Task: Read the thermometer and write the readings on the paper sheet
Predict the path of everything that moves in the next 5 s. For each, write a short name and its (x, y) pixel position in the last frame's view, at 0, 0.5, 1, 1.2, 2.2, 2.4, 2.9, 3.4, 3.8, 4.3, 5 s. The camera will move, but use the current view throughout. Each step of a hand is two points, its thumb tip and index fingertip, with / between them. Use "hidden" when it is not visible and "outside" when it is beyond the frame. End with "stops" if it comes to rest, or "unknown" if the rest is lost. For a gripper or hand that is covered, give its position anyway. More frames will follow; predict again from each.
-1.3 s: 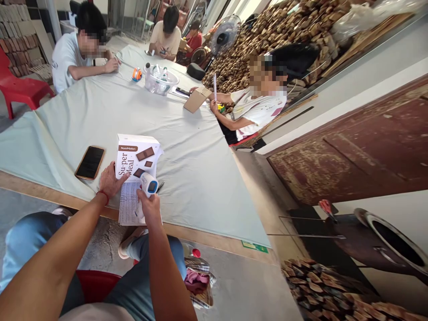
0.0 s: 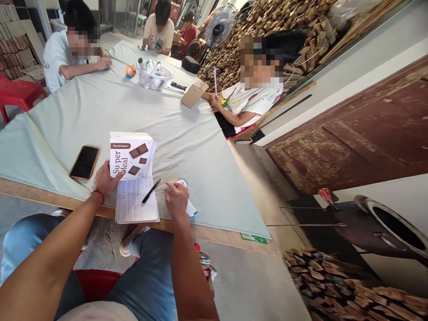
black pen: (151, 191) (163, 183) (164, 194) (160, 193) (159, 193) (159, 194) (158, 194) (158, 194) (158, 194) (157, 193) (154, 199)
right hand: (167, 190)/(164, 183) (161, 190)/(161, 190) (150, 190)/(150, 190) (148, 191)/(147, 192) (148, 191)/(148, 192) (148, 191)/(148, 193) (148, 191)/(148, 193) (149, 191)/(149, 193) (148, 190)/(149, 193) (149, 191)/(149, 192) (157, 193)/(151, 186)

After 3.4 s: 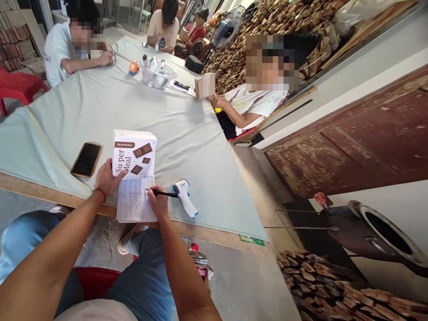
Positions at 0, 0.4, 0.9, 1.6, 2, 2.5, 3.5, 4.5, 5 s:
white and blue infrared thermometer: (185, 197) (185, 197) (185, 197) (185, 197) (183, 192) (141, 182) (147, 183) (186, 194) (186, 201)
black pen: (163, 193) (163, 194) (163, 193) (160, 200) (148, 190) (148, 190) (148, 190) (148, 190) (146, 195)
right hand: (150, 190)/(150, 192) (150, 190)/(150, 192) (151, 190)/(151, 192) (158, 192)/(153, 185) (181, 199)/(187, 195) (137, 188)/(136, 193) (142, 189)/(139, 190) (181, 199)/(189, 195) (155, 191)/(149, 190)

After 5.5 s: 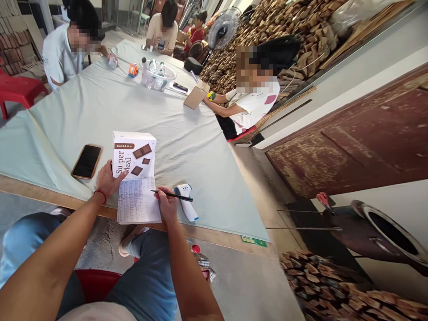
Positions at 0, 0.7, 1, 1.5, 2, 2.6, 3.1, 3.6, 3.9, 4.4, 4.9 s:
black pen: (173, 195) (165, 193) (163, 192) (164, 192) (164, 193) (165, 193) (165, 193) (166, 193) (167, 193) (156, 203) (156, 203)
right hand: (160, 190)/(158, 191) (153, 190)/(152, 192) (152, 190)/(152, 192) (153, 190)/(152, 192) (153, 190)/(153, 192) (154, 190)/(153, 192) (154, 190)/(153, 192) (154, 190)/(154, 192) (155, 190)/(154, 192) (174, 197)/(172, 186) unknown

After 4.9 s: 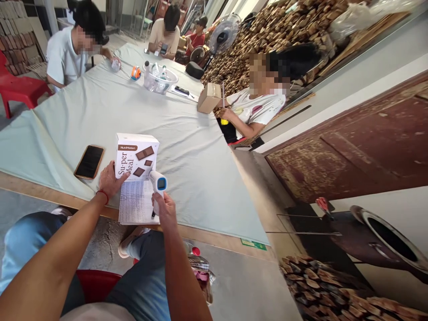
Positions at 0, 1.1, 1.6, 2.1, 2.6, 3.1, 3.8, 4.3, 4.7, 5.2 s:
white and blue infrared thermometer: hidden (149, 166) (185, 184) (191, 194) (192, 205) stops
black pen: (154, 212) (154, 212) (154, 212) (154, 212) (154, 212) (194, 190) (175, 195) stops

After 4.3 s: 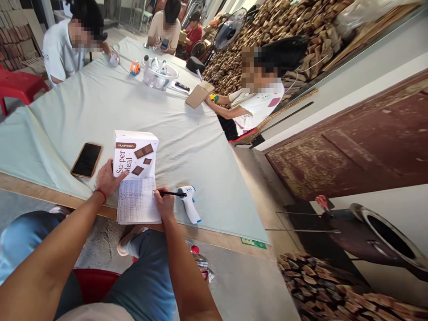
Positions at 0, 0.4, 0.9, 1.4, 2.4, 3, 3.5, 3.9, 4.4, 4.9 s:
white and blue infrared thermometer: (189, 203) (189, 203) (189, 203) (189, 203) (189, 203) (189, 203) (182, 189) (149, 156) (156, 153) (164, 171)
black pen: (171, 193) (171, 193) (171, 193) (172, 193) (173, 193) (161, 200) (163, 192) stops
left hand: (127, 171)/(117, 163) (126, 171)/(117, 163) (127, 171)/(117, 163) (127, 171)/(117, 163) (127, 171)/(117, 163) (127, 171)/(116, 162) (125, 171)/(115, 162) (122, 168)/(114, 160) (118, 160)/(116, 155) (119, 160)/(116, 155)
right hand: (157, 191)/(156, 192) (158, 191)/(156, 192) (158, 191)/(157, 192) (159, 191)/(157, 192) (160, 191)/(158, 193) (169, 195)/(163, 184) (177, 196)/(178, 192) (140, 167)/(139, 171) (141, 160)/(139, 160) (149, 178)/(142, 172)

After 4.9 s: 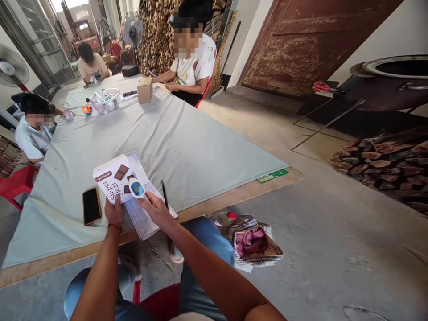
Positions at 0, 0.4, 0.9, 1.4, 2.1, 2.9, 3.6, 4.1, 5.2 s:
white and blue infrared thermometer: (138, 191) (156, 210) (166, 203) (198, 191) stops
black pen: (165, 194) (165, 194) (165, 194) (165, 194) (178, 184) (170, 200) (181, 194) (169, 198) (169, 198)
left hand: (116, 195)/(114, 192) (120, 195)/(115, 191) (122, 197)/(117, 193) (122, 198)/(118, 195) (120, 193)/(114, 189) (126, 198)/(120, 195) stops
right hand: (137, 199)/(133, 197) (156, 217)/(151, 209) (168, 211)/(167, 202) (178, 193)/(172, 188) (163, 187)/(160, 187) (158, 204)/(159, 204) (165, 195)/(166, 196) (157, 203)/(158, 204) (157, 203)/(159, 204)

